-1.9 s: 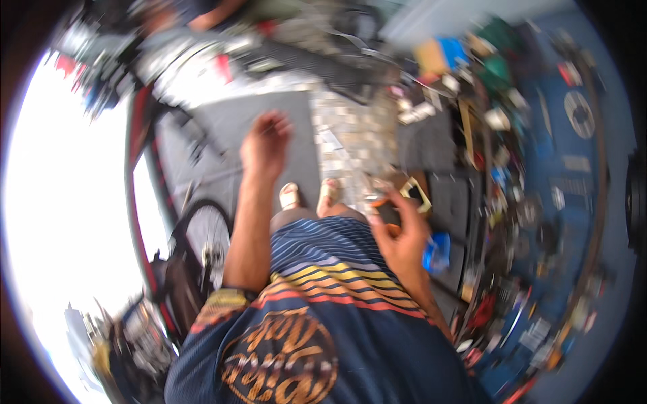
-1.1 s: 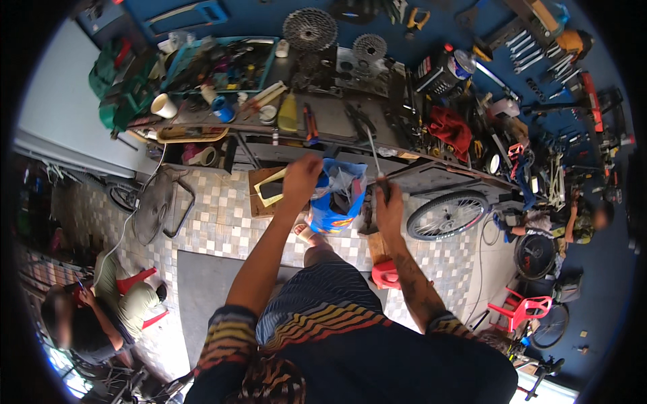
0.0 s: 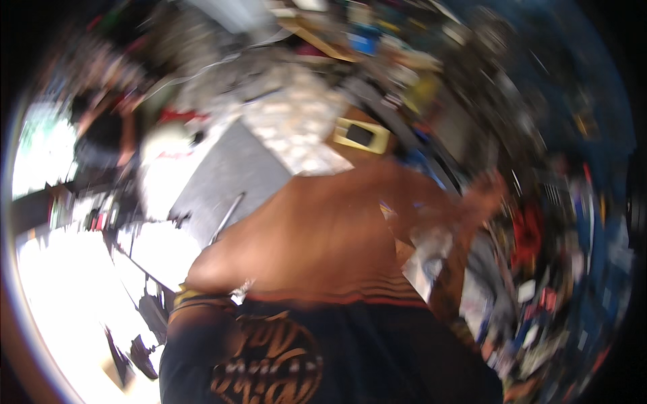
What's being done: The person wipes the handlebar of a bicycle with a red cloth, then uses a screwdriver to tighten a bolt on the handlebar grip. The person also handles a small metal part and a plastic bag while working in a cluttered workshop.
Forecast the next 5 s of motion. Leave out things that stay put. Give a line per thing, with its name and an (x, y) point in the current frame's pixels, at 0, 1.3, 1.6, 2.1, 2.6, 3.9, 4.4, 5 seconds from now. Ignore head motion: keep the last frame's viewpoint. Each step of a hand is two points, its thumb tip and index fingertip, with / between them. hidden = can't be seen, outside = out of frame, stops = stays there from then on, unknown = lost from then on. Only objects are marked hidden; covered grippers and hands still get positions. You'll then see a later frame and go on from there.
left hand: (378, 237)/(374, 221) (103, 209)/(105, 205) (104, 209)/(105, 204) (103, 204)/(104, 201) (103, 204)/(105, 199) (344, 212)/(343, 213) (402, 234)/(400, 230) (341, 241)/(354, 243)
right hand: (485, 178)/(494, 173) (92, 218)/(101, 196) (90, 216)/(95, 189) (90, 206)/(91, 183) (104, 206)/(105, 196) (427, 179)/(417, 170) (423, 204)/(414, 210) (351, 261)/(354, 256)

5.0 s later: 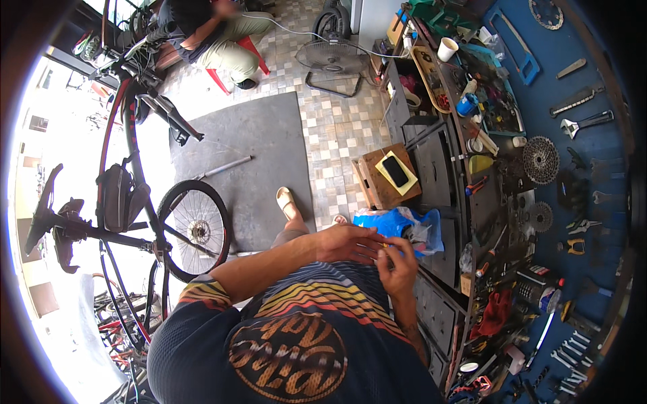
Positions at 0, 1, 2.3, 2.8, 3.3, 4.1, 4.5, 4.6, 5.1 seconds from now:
thin steel bicycle cable: (384, 244) (347, 219) (354, 182) (304, 179) (349, 207) (329, 213) (341, 205) (338, 201) (330, 192)
left hand: (373, 234)/(379, 243) (306, 223)/(312, 232) (311, 180)/(320, 210) (255, 132)/(269, 142) (329, 192)/(336, 219) (305, 168)/(315, 181) (319, 184)/(325, 207) (310, 177)/(313, 199) (297, 169)/(297, 180)
right hand: (382, 253)/(385, 250) (388, 195)/(384, 196) (380, 186)/(375, 202) (354, 215)/(350, 209) (357, 211)/(358, 225) (340, 226)/(343, 223) (359, 190)/(356, 204) (366, 184)/(361, 194) (367, 167)/(359, 166)

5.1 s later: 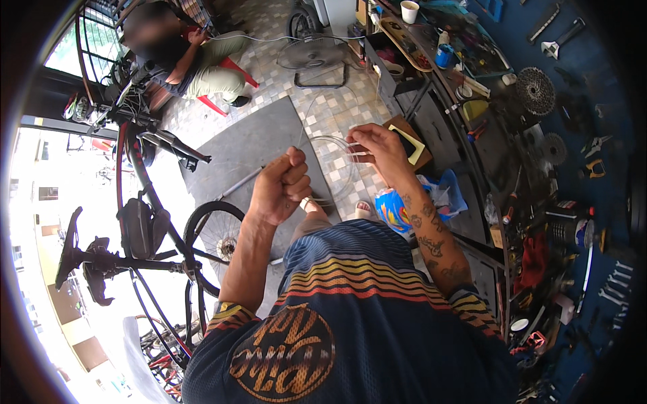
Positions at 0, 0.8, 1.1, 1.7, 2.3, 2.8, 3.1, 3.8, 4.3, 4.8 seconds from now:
thin steel bicycle cable: (328, 167) (309, 131) (315, 135) (290, 84) (331, 142) (382, 159) (423, 196) hidden hidden hidden
blue plastic bag: (418, 206) (418, 206) (418, 206) (418, 206) (418, 206) (418, 206) (418, 206) (422, 206) (440, 235) (419, 221)
left hand: (290, 151)/(291, 161) (265, 132)/(266, 138) (280, 127)/(290, 135) (259, 65)/(259, 64) (326, 107)/(327, 123) (374, 134)/(376, 147) (430, 171)/(427, 179) (415, 198)/(407, 192) (429, 219)/(423, 219) (359, 190)/(360, 190)
right hand: (358, 136)/(351, 138) (373, 142)/(372, 138) (339, 135)/(333, 132) (310, 145)/(312, 136) (318, 135)/(326, 126) (399, 175)/(394, 167) (434, 211)/(432, 212) (419, 237)/(414, 241) (427, 267)/(419, 267) (423, 255)/(421, 259)

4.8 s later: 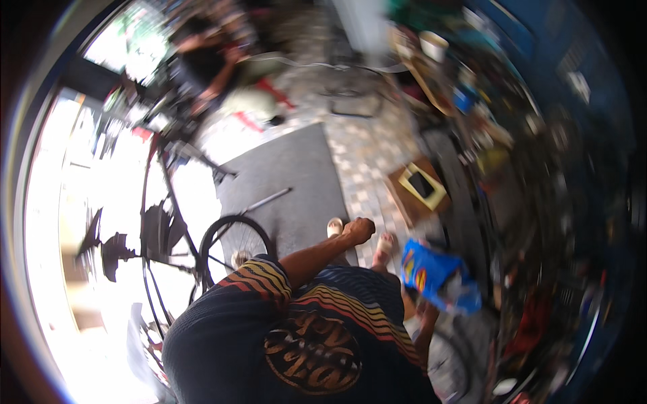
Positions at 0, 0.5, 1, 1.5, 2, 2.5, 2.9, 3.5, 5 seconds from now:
black and red bicycle: (162, 220) (162, 220) (164, 217) (174, 212) (174, 226) (165, 251) (168, 253) (176, 252) (204, 237)
left hand: (370, 231)/(371, 230) (242, 238)/(243, 233) (148, 175)/(146, 174) (157, 177)/(152, 177) (161, 183)/(155, 187) (166, 220)/(163, 220) (201, 237)/(201, 232) (215, 245)/(216, 241) (211, 251)/(212, 247)
right hand: (426, 300)/(423, 303) (408, 245)/(409, 249) (346, 217)/(347, 217) (389, 267)/(393, 266) (362, 236)/(365, 237) (221, 212)/(217, 189) (244, 141)/(259, 119) (257, 148)/(256, 115) (258, 112)/(276, 91)

